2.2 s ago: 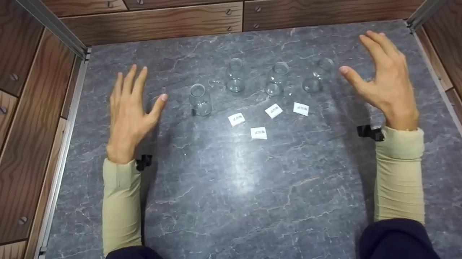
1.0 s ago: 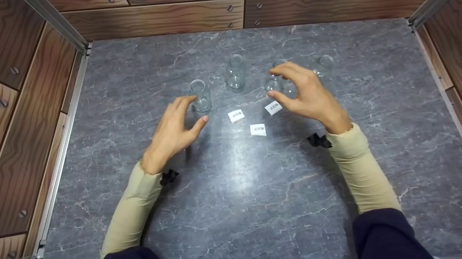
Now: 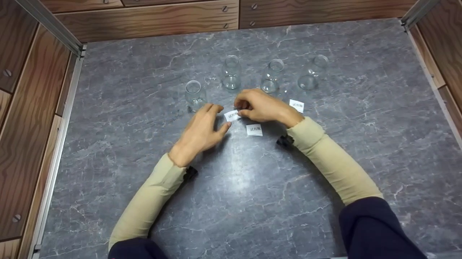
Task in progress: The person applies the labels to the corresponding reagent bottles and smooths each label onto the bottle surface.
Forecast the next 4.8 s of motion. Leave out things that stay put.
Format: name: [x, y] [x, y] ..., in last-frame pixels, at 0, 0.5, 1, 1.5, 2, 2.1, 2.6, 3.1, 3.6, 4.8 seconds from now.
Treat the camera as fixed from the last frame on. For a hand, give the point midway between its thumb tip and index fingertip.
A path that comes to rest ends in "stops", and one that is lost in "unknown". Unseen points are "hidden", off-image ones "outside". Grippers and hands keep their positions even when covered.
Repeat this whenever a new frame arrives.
white printed label sticker: [232, 116] [232, 115] [232, 115] [232, 114] [233, 114] [233, 113] [241, 111] [245, 112] [246, 110] [247, 106]
left hand: [233, 120] [234, 121] [233, 122] [233, 120] [234, 120] [234, 118] [239, 116] [243, 117] [244, 115] [248, 112]
right hand: [244, 115] [243, 117] [243, 117] [243, 115] [245, 115] [247, 115] [254, 114] [259, 116] [260, 114] [256, 113]

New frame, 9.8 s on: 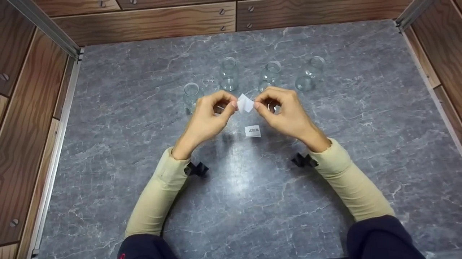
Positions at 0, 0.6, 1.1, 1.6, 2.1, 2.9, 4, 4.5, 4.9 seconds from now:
glossy white label backing paper: [240, 105] [239, 104] [238, 103] [237, 103] [236, 101] [235, 99] [236, 115] [232, 117] [230, 119]
left hand: [243, 109] [241, 108] [240, 107] [238, 106] [235, 105] [233, 104] [235, 117] [230, 120] [227, 121]
right hand: [261, 110] [262, 109] [263, 109] [264, 108] [266, 107] stops

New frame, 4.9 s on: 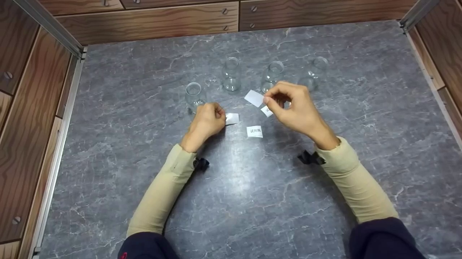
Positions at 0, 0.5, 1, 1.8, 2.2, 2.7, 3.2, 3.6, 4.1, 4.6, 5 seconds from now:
white printed label sticker: [254, 98] [254, 99] [255, 99] [255, 102] [253, 105] [252, 109] [251, 108] [252, 114] [252, 110] [249, 108] [248, 105]
left hand: [229, 121] [229, 120] [231, 118] [249, 115] [255, 119] [258, 122] [255, 123] [255, 122] [250, 119] [249, 116] [248, 113]
right hand: [271, 105] [271, 106] [271, 106] [271, 109] [268, 112] [266, 116] [264, 116] [262, 115] [263, 113] [264, 110] [265, 109]

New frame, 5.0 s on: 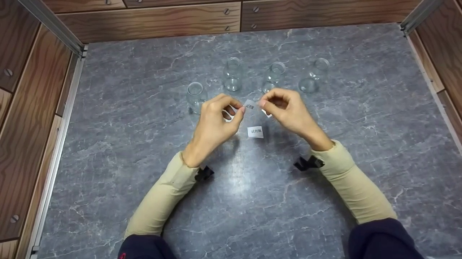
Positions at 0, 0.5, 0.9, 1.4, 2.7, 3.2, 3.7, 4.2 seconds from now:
white printed label sticker: [250, 106] [249, 104] [249, 103] [249, 102] [246, 104] [227, 108] [210, 111] [204, 110]
left hand: [249, 113] [249, 112] [248, 111] [249, 110] [245, 112] [228, 117] [213, 119] [207, 118]
right hand: [266, 109] [266, 109] [266, 109] [264, 109] [259, 111] [241, 113] [225, 115] [218, 113]

